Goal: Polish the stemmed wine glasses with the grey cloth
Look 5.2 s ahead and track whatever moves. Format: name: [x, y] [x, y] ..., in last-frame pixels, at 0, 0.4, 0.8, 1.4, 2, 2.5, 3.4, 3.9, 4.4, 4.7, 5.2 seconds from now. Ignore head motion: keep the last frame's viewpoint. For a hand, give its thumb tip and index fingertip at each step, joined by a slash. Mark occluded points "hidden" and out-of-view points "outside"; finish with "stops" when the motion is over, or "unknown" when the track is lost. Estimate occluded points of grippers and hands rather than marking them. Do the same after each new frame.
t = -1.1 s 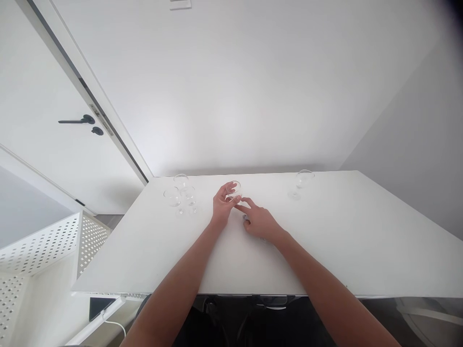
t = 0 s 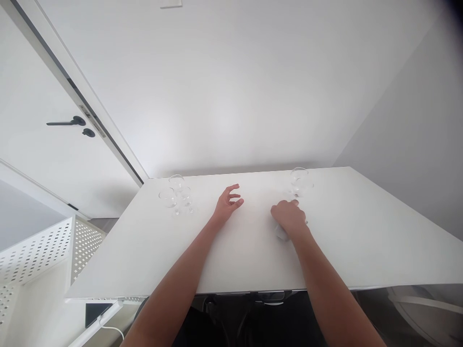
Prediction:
grey cloth: [281, 232] [283, 231] [281, 234] [244, 207] [236, 208] [236, 211] [236, 209] [252, 194] [244, 201] stops
clear stemmed wine glass: [187, 198] [187, 198] [187, 198] [187, 198] [187, 198] [187, 198] [195, 201] [235, 194] stops
left hand: [243, 200]/[241, 188] [243, 199]/[243, 193] [243, 199]/[243, 195] [240, 199]/[235, 194] [202, 192]/[205, 194] [193, 195]/[202, 195] [189, 200]/[193, 197] [230, 190]/[232, 190] stops
right hand: [277, 209]/[279, 209] [281, 209]/[283, 208] [272, 202]/[274, 207] [251, 190]/[244, 193] [246, 198]/[243, 196] [244, 200]/[240, 198] [246, 198]/[243, 196] [261, 188]/[257, 188] [249, 195]/[249, 180] [249, 205]/[243, 184] [252, 195]/[252, 189]

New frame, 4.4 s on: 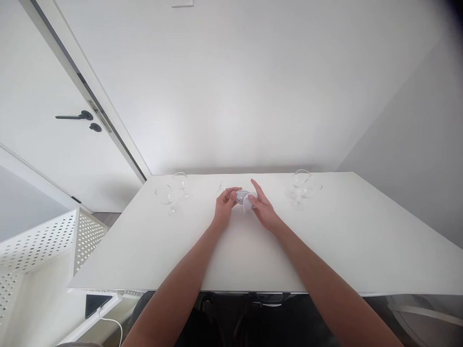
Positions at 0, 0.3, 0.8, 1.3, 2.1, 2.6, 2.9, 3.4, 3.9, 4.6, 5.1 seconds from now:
grey cloth: [246, 200] [247, 198] [248, 198] [245, 198] [249, 195] [247, 197] [247, 196] [259, 193] [261, 190] [265, 188] [266, 185]
clear stemmed wine glass: [239, 196] [239, 195] [240, 195] [238, 195] [242, 192] [240, 193] [239, 193] [252, 189] [254, 193] stops
left hand: [236, 192]/[238, 191] [234, 191]/[238, 189] [234, 191]/[237, 191] [232, 190]/[235, 187] [234, 191]/[235, 189] [233, 191]/[233, 187] [232, 190]/[235, 190] [236, 195]/[237, 189] [243, 197]/[240, 201] [247, 202]/[245, 206] [249, 205]/[250, 209]
right hand: [251, 195]/[252, 180] [251, 205]/[246, 184] [255, 196]/[255, 190] [251, 196]/[245, 185] [253, 194]/[248, 188] [253, 192]/[248, 184] [251, 195]/[246, 187] [266, 188]/[262, 184] [268, 188]/[265, 184] [277, 184]/[274, 181] [278, 184]/[277, 181]

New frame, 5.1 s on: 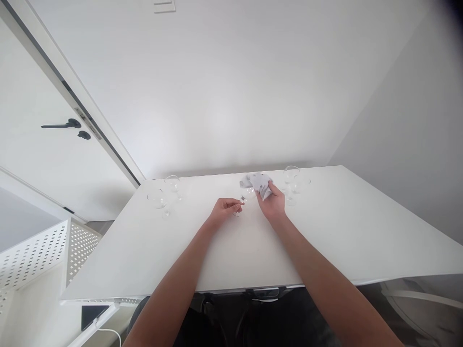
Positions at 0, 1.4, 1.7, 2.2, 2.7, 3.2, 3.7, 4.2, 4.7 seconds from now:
grey cloth: [258, 183] [247, 188] [248, 187] [247, 188] [244, 192] [241, 200] [237, 205] stops
clear stemmed wine glass: [247, 189] [243, 190] [243, 190] [238, 188] [231, 187] [234, 187] [231, 189] [227, 192] [227, 191]
left hand: [241, 204]/[243, 208] [240, 199]/[241, 202] [240, 200]/[239, 200] [237, 197]/[235, 198] [236, 194]/[239, 196] [236, 197]/[235, 197] [223, 189]/[226, 184] stops
right hand: [269, 181]/[268, 179] [259, 185]/[252, 177] [259, 185]/[253, 176] [256, 186]/[250, 176] [253, 187]/[245, 180] [239, 199]/[242, 188] [241, 203]/[241, 201] [239, 203]/[238, 205] [236, 202]/[233, 200]

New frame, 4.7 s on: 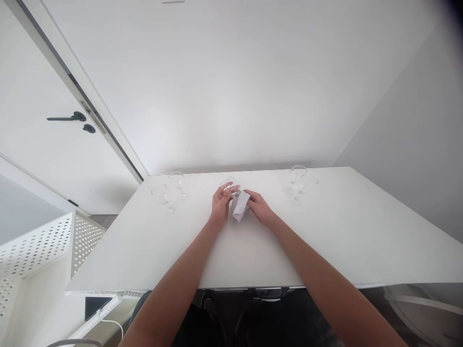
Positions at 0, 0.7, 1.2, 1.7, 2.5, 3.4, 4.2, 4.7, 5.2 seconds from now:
grey cloth: [241, 204] [240, 206] [239, 204] [242, 201] [251, 193] [244, 203] [245, 202] [244, 203] [246, 199]
clear stemmed wine glass: [231, 189] [230, 189] [230, 187] [229, 188] [221, 183] stops
left hand: [229, 188]/[232, 183] [229, 188]/[232, 182] [228, 187]/[232, 182] [227, 187]/[230, 182] [221, 186]/[214, 177] [228, 190]/[219, 178] [229, 190]/[220, 178] [229, 189]/[219, 178] [224, 188]/[216, 177]
right hand: [240, 200]/[237, 198] [241, 201]/[239, 198] [241, 201]/[238, 197] [245, 193]/[243, 196] [254, 192]/[260, 194] [247, 201]/[248, 194] [249, 200]/[249, 194] [249, 200]/[248, 193] [253, 197]/[252, 191]

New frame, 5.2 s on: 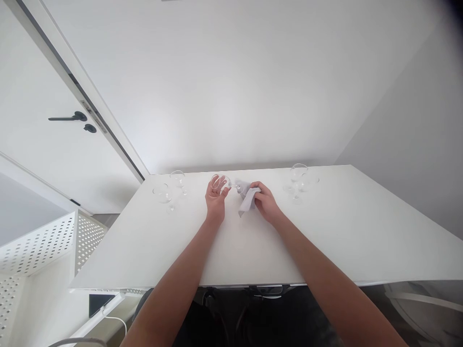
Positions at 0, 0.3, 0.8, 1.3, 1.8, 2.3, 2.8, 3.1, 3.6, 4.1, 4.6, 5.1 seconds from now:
grey cloth: [247, 198] [253, 211] [271, 211] [269, 214] [271, 218] [291, 217] [293, 216] [293, 218] [247, 208] [252, 203] [243, 198] [247, 198]
clear stemmed wine glass: [224, 184] [223, 184] [226, 187] [234, 190] [240, 187] [278, 178] [283, 176] stops
clear stemmed wine glass: [163, 195] [163, 195] [163, 195] [163, 195] [163, 195] [163, 195] [163, 195] [163, 195] [163, 195] [163, 195] [164, 195] [228, 191]
left hand: [226, 186]/[217, 176] [227, 186]/[218, 176] [232, 189]/[224, 177] [240, 192]/[233, 179] [241, 195]/[231, 177] [235, 192]/[232, 183] [234, 193]/[233, 184] [235, 193]/[233, 185] [230, 188]/[235, 190] [152, 204]/[154, 199] [176, 195]/[163, 195] [234, 198]/[226, 186]
right hand: [254, 196]/[253, 189] [254, 195]/[249, 199] [246, 214]/[233, 203] [246, 219]/[231, 205] [246, 218]/[235, 202] [267, 204]/[269, 192] [269, 203]/[272, 193] [270, 204]/[273, 193] [242, 207]/[241, 210] [255, 201]/[250, 188] [250, 193]/[255, 196] [257, 182]/[247, 183]

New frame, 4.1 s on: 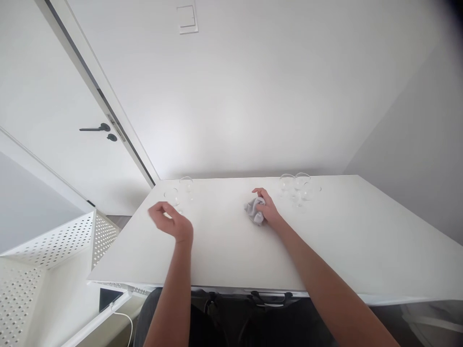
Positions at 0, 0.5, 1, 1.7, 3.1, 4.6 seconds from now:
grey cloth: [255, 209] [246, 205] [250, 204] [247, 205] [250, 209] [247, 210]
clear stemmed wine glass: [173, 197] [174, 199] [232, 197] [237, 203] stops
left hand: [164, 206]/[166, 202] [184, 200]/[173, 199] [238, 204]/[231, 192] [239, 211]/[234, 197] [232, 203]/[229, 200] [225, 198]/[223, 202]
right hand: [258, 208]/[254, 195] [253, 200]/[258, 203] [260, 190]/[251, 191] [248, 204]/[247, 197] [248, 211]/[243, 192] [245, 211]/[241, 195]

